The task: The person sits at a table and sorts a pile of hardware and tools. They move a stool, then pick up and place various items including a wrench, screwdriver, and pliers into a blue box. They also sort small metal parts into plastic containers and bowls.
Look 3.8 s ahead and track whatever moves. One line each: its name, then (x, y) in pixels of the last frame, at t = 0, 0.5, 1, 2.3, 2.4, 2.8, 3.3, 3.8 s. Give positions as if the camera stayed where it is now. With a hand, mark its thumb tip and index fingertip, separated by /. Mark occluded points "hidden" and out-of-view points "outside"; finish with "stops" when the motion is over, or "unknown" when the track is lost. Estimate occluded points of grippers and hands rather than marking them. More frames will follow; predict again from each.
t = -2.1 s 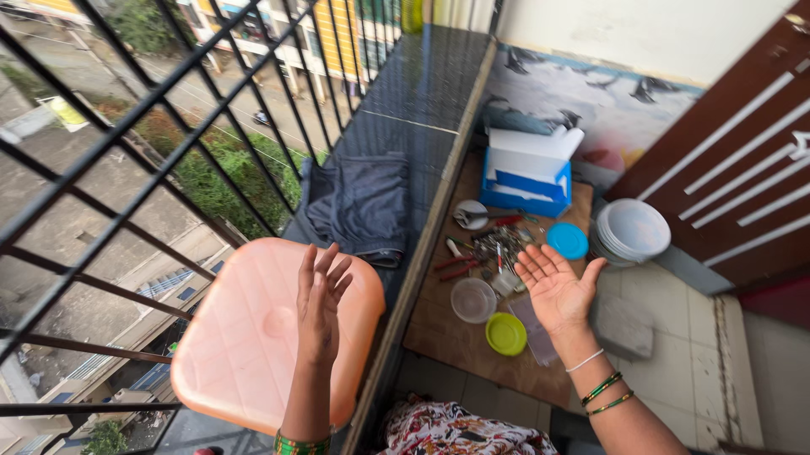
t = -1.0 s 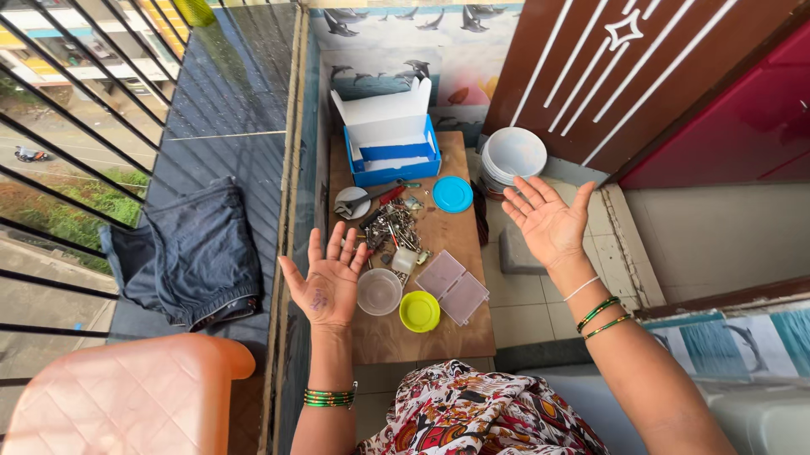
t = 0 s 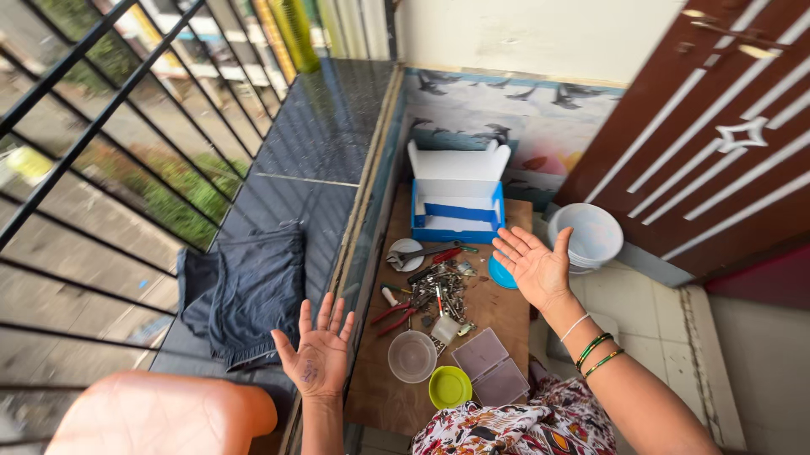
left hand: (272, 331)/(308, 297) (298, 363)/(319, 313) outside/(339, 393) outside/(347, 409) outside/(349, 412) outside/(362, 404) outside/(363, 385) outside/(361, 432)
right hand: (572, 227)/(511, 228) (546, 186)/(484, 204) (513, 149)/(459, 184) (548, 161)/(484, 192) (545, 163)/(481, 195) (543, 173)/(479, 203) (547, 167)/(486, 196) (503, 181)/(449, 218)

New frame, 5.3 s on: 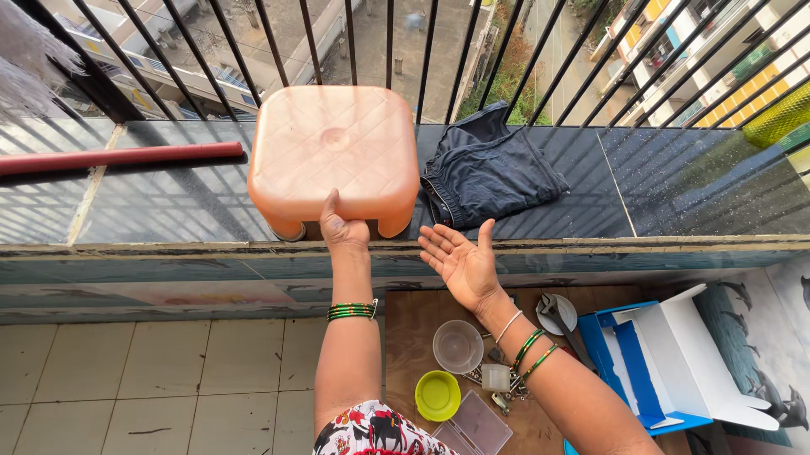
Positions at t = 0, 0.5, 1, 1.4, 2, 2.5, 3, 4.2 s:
peach plastic stool: (334, 152) (366, 210) (510, 418) outside outside outside outside outside
left hand: (335, 191)/(334, 187) (348, 286)/(345, 276) (416, 446)/(424, 425) outside outside outside outside outside
right hand: (494, 218)/(431, 225) (482, 240)/(462, 234) (618, 386)/(594, 371) outside outside outside outside outside

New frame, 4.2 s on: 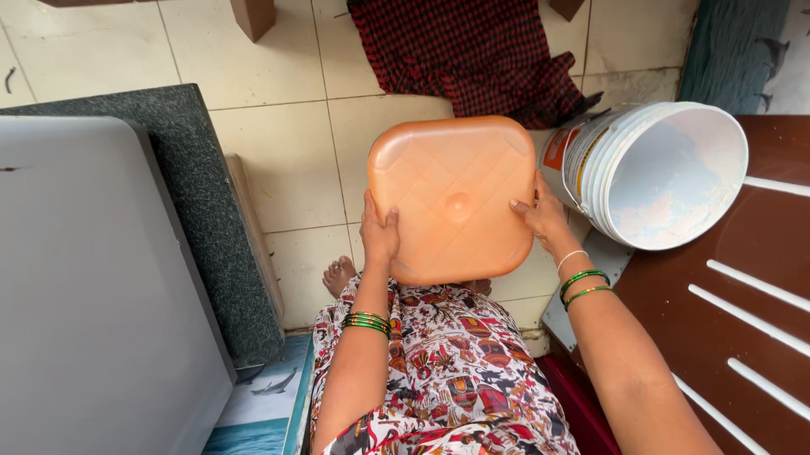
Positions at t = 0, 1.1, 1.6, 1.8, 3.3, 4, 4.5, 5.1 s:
peach plastic stool: (453, 201) (458, 212) (467, 206) (496, 227) (496, 227) (496, 227) (496, 227) hidden
left hand: (395, 214)/(365, 193) (398, 222)/(369, 200) (394, 223)/(357, 212) (373, 218)/(347, 212) unknown
right hand: (513, 210)/(538, 175) (512, 220)/(541, 188) (517, 217)/(552, 197) (574, 210)/(566, 204) unknown

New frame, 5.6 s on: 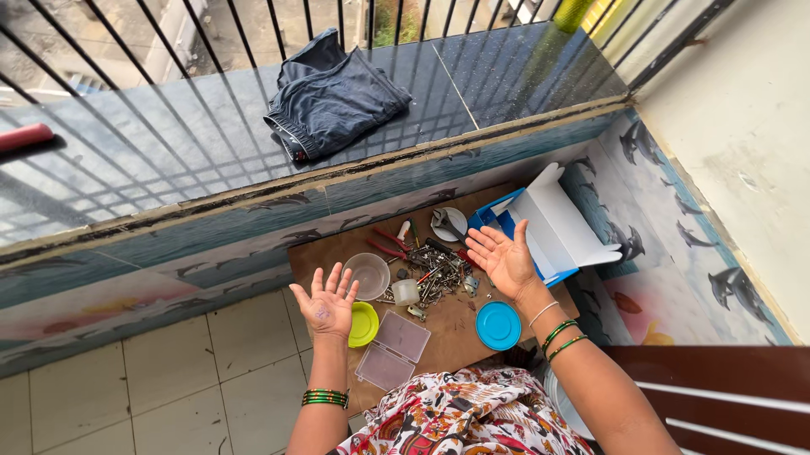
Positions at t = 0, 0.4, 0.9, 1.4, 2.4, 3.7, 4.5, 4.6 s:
left hand: (291, 283)/(321, 266) (324, 289)/(347, 270) (354, 269)/(374, 253) (350, 251)/(370, 234) (358, 244)/(376, 224) (384, 296)/(396, 275) (396, 299)/(405, 282) (399, 299)/(407, 283)
right hand: (529, 220)/(482, 228) (506, 207)/(464, 223) (474, 208)/(440, 225) (452, 211)/(420, 225) (447, 201)/(414, 214) (488, 251)/(452, 256) (489, 260)/(458, 262) (488, 261)/(459, 263)

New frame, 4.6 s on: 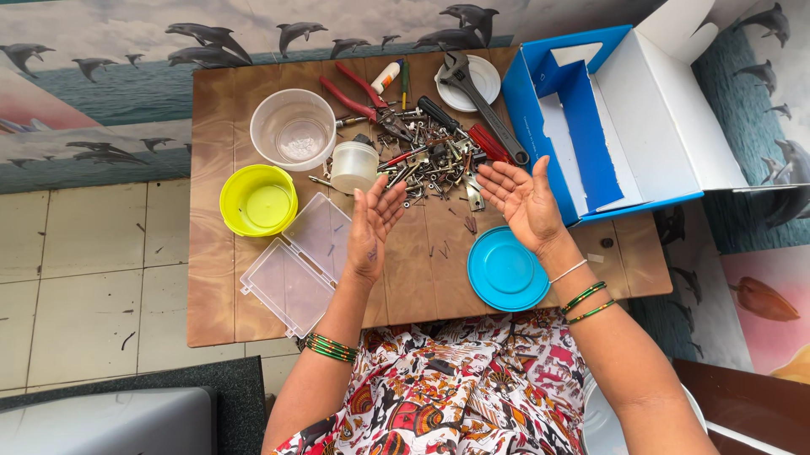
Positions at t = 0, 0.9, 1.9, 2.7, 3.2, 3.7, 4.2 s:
left hand: (354, 192)/(386, 176) (391, 227)/(405, 206) (431, 242)/(426, 217) (446, 257)/(437, 226) (451, 259)/(441, 225) (462, 286)/(463, 245) (480, 292)/(476, 269)
right hand: (549, 159)/(492, 163) (523, 173)/(478, 179) (498, 188)/(483, 181) (550, 219)/(564, 195) (537, 223)/(546, 203) (588, 249)/(595, 234) (586, 246)/(576, 234)

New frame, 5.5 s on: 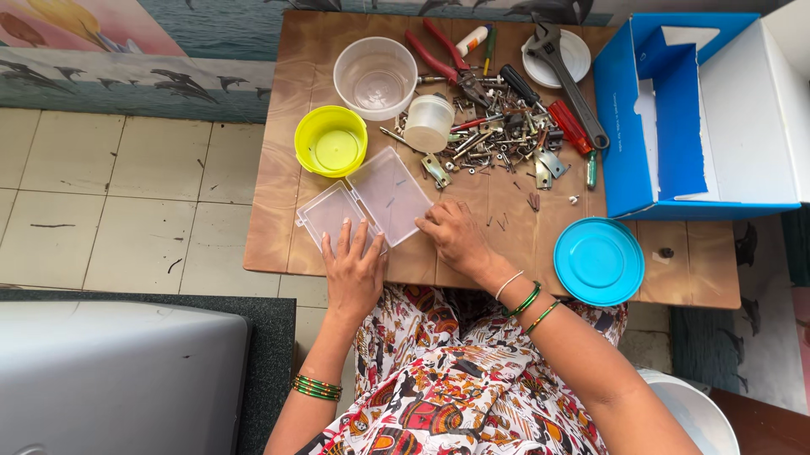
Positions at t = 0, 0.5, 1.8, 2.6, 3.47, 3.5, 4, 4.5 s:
clear hinged plastic case: (364, 209) (312, 225) (297, 218) (291, 221) stops
yellow-green plastic bowl: (330, 140) (330, 140) (330, 140) (358, 150) (393, 189) (392, 188) (344, 145) (334, 149)
small translucent plastic jar: (429, 123) (429, 123) (429, 123) (429, 123) (429, 123) (429, 123) (429, 123) (412, 121)
left hand: (382, 257)/(379, 235) (313, 263)/(313, 245) (362, 210)/(351, 185) (354, 194)/(362, 182) (349, 189)/(334, 165) (345, 189)/(328, 164) (348, 200)/(318, 167) (354, 206)/(327, 170)
right hand: (433, 233)/(417, 218) (371, 266)/(357, 255) (402, 219)/(421, 177) (404, 222)/(416, 179) (413, 225)/(418, 207) (413, 225)/(418, 207) (360, 183)/(361, 161) (401, 144)/(412, 108)

